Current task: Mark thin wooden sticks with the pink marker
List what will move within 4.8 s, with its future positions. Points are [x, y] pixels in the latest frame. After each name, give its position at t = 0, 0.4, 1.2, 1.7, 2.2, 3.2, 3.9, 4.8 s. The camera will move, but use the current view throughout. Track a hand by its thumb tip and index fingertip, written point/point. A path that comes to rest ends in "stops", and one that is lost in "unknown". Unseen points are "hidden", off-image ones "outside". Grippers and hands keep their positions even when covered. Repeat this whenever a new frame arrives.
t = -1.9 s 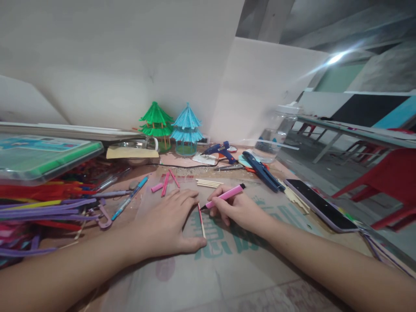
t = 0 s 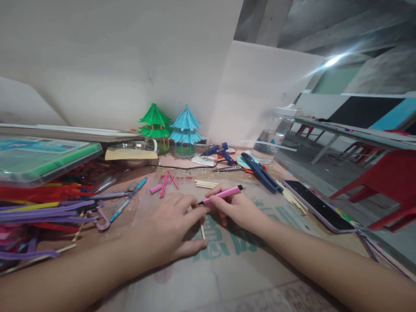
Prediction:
left hand: [203, 240]/[204, 215] [201, 243]/[202, 227] stops

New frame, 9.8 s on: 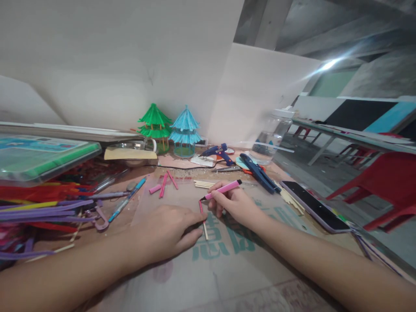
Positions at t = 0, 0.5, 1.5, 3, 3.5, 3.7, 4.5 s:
pink marker: [222, 191] [224, 189] [226, 202] [225, 209] stops
left hand: [200, 230]/[207, 224] [202, 235]/[207, 216] [202, 237]/[199, 214] [194, 217]/[202, 214] [193, 217]/[202, 213] [194, 217]/[202, 214] [193, 217]/[205, 213]
right hand: [207, 193]/[210, 196] [209, 191]/[211, 193] [207, 205]/[214, 209] [206, 216]/[215, 216] stops

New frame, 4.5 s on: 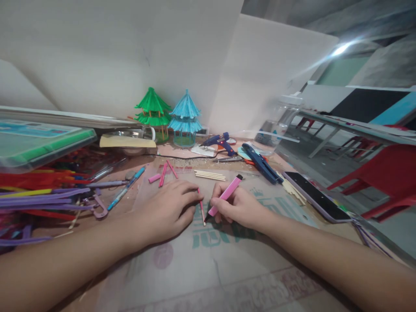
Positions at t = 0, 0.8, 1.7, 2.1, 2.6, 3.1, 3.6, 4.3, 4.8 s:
right hand: [205, 204]/[214, 204] [207, 199]/[214, 200] [208, 199]/[215, 200] [207, 199]/[215, 200] [206, 203]/[215, 202] [208, 193]/[216, 196] [206, 201]/[215, 202] stops

